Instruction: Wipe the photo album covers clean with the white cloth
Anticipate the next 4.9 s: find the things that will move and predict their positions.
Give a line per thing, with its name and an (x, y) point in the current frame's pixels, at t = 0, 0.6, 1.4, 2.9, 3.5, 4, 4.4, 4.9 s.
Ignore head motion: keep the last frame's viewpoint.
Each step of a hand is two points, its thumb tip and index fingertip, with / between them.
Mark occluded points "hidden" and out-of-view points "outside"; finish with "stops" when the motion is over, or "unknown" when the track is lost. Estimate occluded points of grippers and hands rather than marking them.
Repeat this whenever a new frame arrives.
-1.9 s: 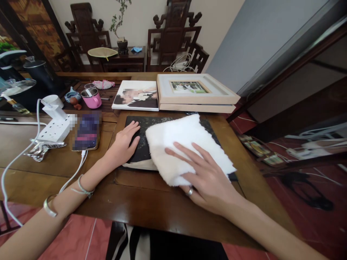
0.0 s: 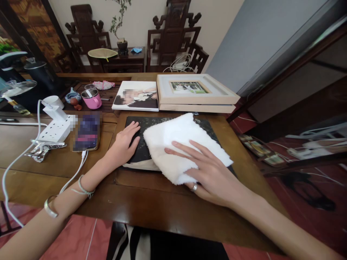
white fluffy cloth: (183, 148) (183, 153) (179, 150) (196, 134) (184, 155) (172, 136) (187, 146) (158, 118)
right hand: (184, 174)/(183, 182) (181, 182)/(181, 189) (174, 179)/(171, 181) (187, 154)/(182, 154) (190, 184)/(184, 190) (166, 161)/(156, 159) (190, 173)/(182, 177) (143, 121)/(137, 120)

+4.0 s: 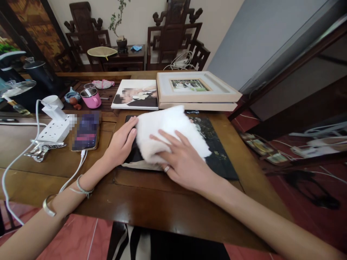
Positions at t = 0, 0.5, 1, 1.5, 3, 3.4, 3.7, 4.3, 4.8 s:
white fluffy cloth: (170, 136) (185, 146) (155, 117) (206, 125) (202, 121) (213, 149) (212, 166) (201, 157) (200, 121)
left hand: (135, 130)/(140, 121) (136, 136)/(141, 129) (140, 137)/(146, 130) (135, 139)/(139, 128) (134, 139)/(139, 129) unknown
right hand: (163, 162)/(153, 159) (188, 174)/(180, 178) (139, 119)/(134, 119) (196, 138)/(195, 143) (199, 134)/(207, 142) (208, 179)/(211, 187) (216, 202)/(222, 211) (197, 190)/(197, 199) (188, 133)/(185, 134)

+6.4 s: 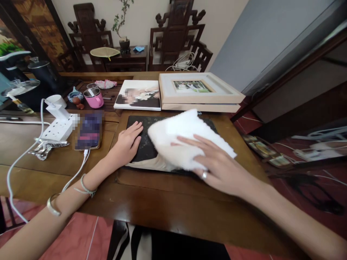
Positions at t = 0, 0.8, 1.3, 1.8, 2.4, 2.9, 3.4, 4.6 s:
white fluffy cloth: (188, 141) (185, 142) (183, 158) (191, 126) (187, 153) (151, 119) hidden (231, 151)
left hand: (140, 137)/(145, 128) (140, 138)/(146, 128) (139, 138)/(145, 128) (140, 136)/(145, 125) (141, 138)/(144, 125) (142, 140)/(149, 135) (145, 141)/(147, 131) (151, 140)/(152, 129)
right hand: (190, 164)/(185, 167) (176, 167)/(167, 166) (169, 188)/(160, 185) (170, 136)/(162, 129) (184, 183)/(173, 184) (135, 117)/(130, 114) unknown

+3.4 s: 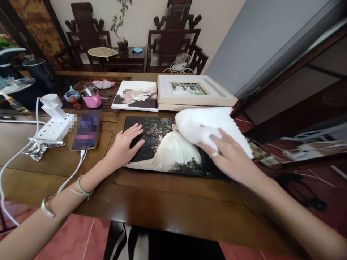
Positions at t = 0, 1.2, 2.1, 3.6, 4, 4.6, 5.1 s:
white fluffy cloth: hidden (226, 151) outside outside outside outside outside
left hand: (143, 141)/(145, 131) (149, 140)/(151, 129) (171, 158)/(166, 143) (188, 167)/(176, 149) (187, 169)/(177, 149) (187, 168)/(176, 144) (195, 173)/(179, 144)

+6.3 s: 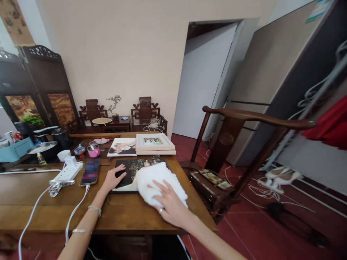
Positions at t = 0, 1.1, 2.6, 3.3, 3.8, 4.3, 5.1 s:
white fluffy cloth: (160, 186) (165, 167) (162, 167) (161, 165) (159, 172) (146, 184) (138, 172)
left hand: (126, 173)/(127, 169) (124, 171)/(126, 166) (121, 170)/(124, 164) (120, 169)/(123, 162) stops
right hand: (157, 202)/(152, 199) (154, 171)/(153, 168) (152, 174)/(150, 170) (149, 169)/(148, 167) (153, 180)/(151, 177) (143, 202)/(138, 201) (129, 186)/(126, 182)

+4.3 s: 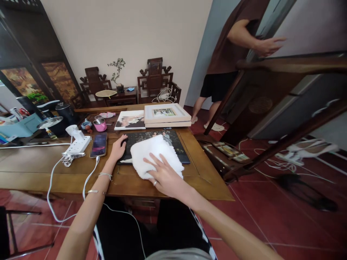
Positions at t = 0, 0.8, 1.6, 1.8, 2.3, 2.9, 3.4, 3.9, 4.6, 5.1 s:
white fluffy cloth: (156, 157) (145, 144) (141, 153) (150, 148) (138, 135) (172, 154) (176, 137) (176, 141) (178, 158) (156, 149)
left hand: (124, 142)/(129, 137) (123, 140)/(127, 135) (118, 135)/(122, 130) (125, 138)/(127, 134) (123, 140)/(123, 131) (127, 142)/(128, 138) stops
right hand: (152, 175)/(146, 173) (136, 159)/(133, 155) (132, 172)/(128, 168) (141, 164)/(136, 160) (126, 143)/(126, 137) (166, 169)/(159, 168) (167, 145)/(165, 143) (169, 152)/(165, 150) (175, 175)/(172, 178) (148, 163)/(143, 160)

